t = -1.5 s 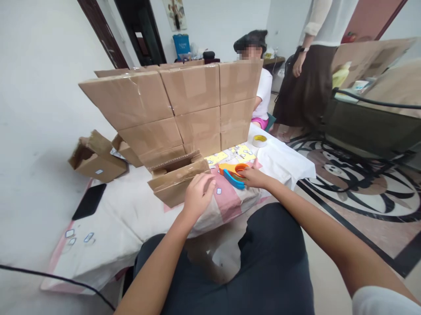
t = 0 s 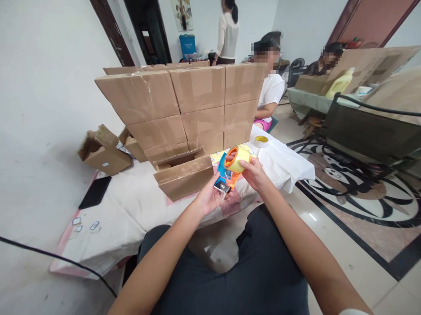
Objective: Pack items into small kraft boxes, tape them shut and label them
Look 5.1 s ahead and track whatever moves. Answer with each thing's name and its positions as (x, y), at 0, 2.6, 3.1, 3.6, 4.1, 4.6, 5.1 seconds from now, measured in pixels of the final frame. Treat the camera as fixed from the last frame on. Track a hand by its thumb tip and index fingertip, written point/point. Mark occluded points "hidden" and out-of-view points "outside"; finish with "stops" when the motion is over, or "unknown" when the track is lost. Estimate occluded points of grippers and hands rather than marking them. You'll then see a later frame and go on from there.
orange and blue tape dispenser: (232, 169) hidden (247, 163) (242, 165) (241, 165) (244, 164) (245, 166)
strip of clear tape: hidden (232, 183) (233, 184) (230, 193) (232, 190) (234, 193) (225, 186)
left hand: (217, 171)/(230, 182) (234, 185)/(233, 195) (236, 187)/(232, 191) (236, 184)/(233, 193) (234, 185)/(231, 194) (233, 186)/(232, 194) (223, 182)/(221, 189)

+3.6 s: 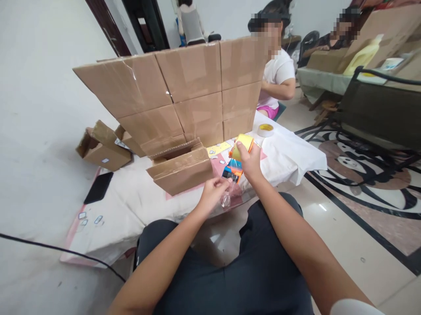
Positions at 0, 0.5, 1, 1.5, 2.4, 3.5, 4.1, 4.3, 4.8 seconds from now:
strip of clear tape: (228, 188) (230, 185) (232, 188) (222, 180) (202, 166) (210, 170) (205, 171) (205, 171) (201, 169)
left hand: (233, 179)/(231, 187) (231, 179)/(228, 189) (231, 181)/(230, 189) (220, 176)/(218, 183) (202, 162)/(200, 157) (209, 171)/(211, 164) (203, 170)/(207, 161) (203, 169)/(206, 160) (189, 164)/(187, 154)
right hand: (238, 141)/(237, 145) (241, 137)/(240, 145) (251, 131)/(245, 140) unknown

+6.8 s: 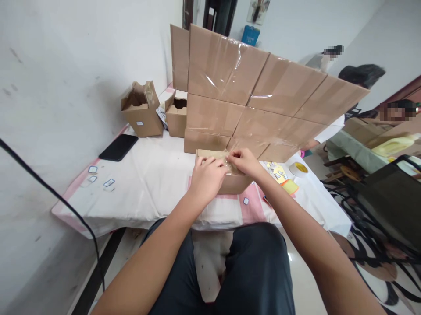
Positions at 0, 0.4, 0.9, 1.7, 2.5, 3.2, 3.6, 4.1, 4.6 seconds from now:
strip of clear tape: (228, 160) (226, 156) (221, 160) (218, 159) (222, 159) stops
left hand: (225, 171)/(225, 177) (226, 171)/(226, 177) (229, 176)/(231, 177) (228, 181)/(230, 179) (228, 180)/(224, 181) (229, 179)/(221, 165) (347, 220)/(354, 206) outside outside
right hand: (226, 157)/(230, 163) (229, 153)/(229, 159) (232, 156)/(227, 161) (223, 159)/(229, 157) (241, 166)/(242, 156) (239, 195)/(252, 161) unknown

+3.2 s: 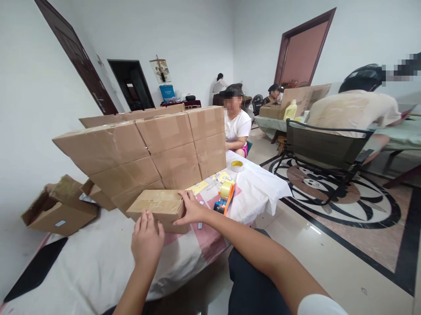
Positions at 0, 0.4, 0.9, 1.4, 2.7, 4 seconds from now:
left hand: (159, 221)/(151, 212) (220, 204)/(225, 190) (342, 229)/(352, 202) (311, 288)/(310, 256) outside outside/(227, 310)

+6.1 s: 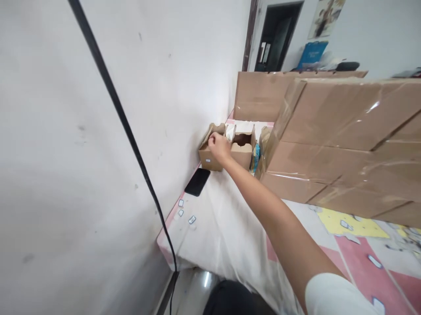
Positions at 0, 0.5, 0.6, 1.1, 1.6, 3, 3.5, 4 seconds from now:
small kraft box: (211, 151) (212, 148) (211, 147) (212, 146) (207, 168) hidden hidden (305, 235)
white plastic pouch: (230, 133) (229, 136) (229, 137) (230, 136) (253, 165) (352, 307) hidden outside

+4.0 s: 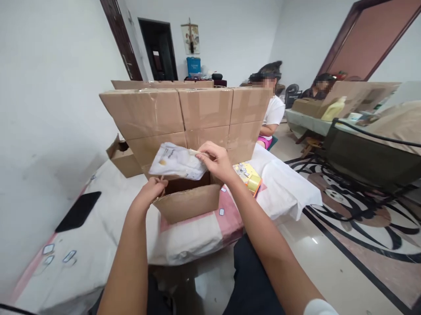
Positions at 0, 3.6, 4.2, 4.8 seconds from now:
orange and blue tape dispenser: (253, 185) (253, 185) (253, 185) (250, 195)
small kraft box: (187, 197) (200, 191) (211, 193) (214, 195)
left hand: (167, 183)/(163, 181) (164, 174)/(165, 178) unknown
right hand: (197, 155)/(198, 160) (225, 193)/(215, 162) (216, 179)/(214, 170) (258, 180)/(261, 179)

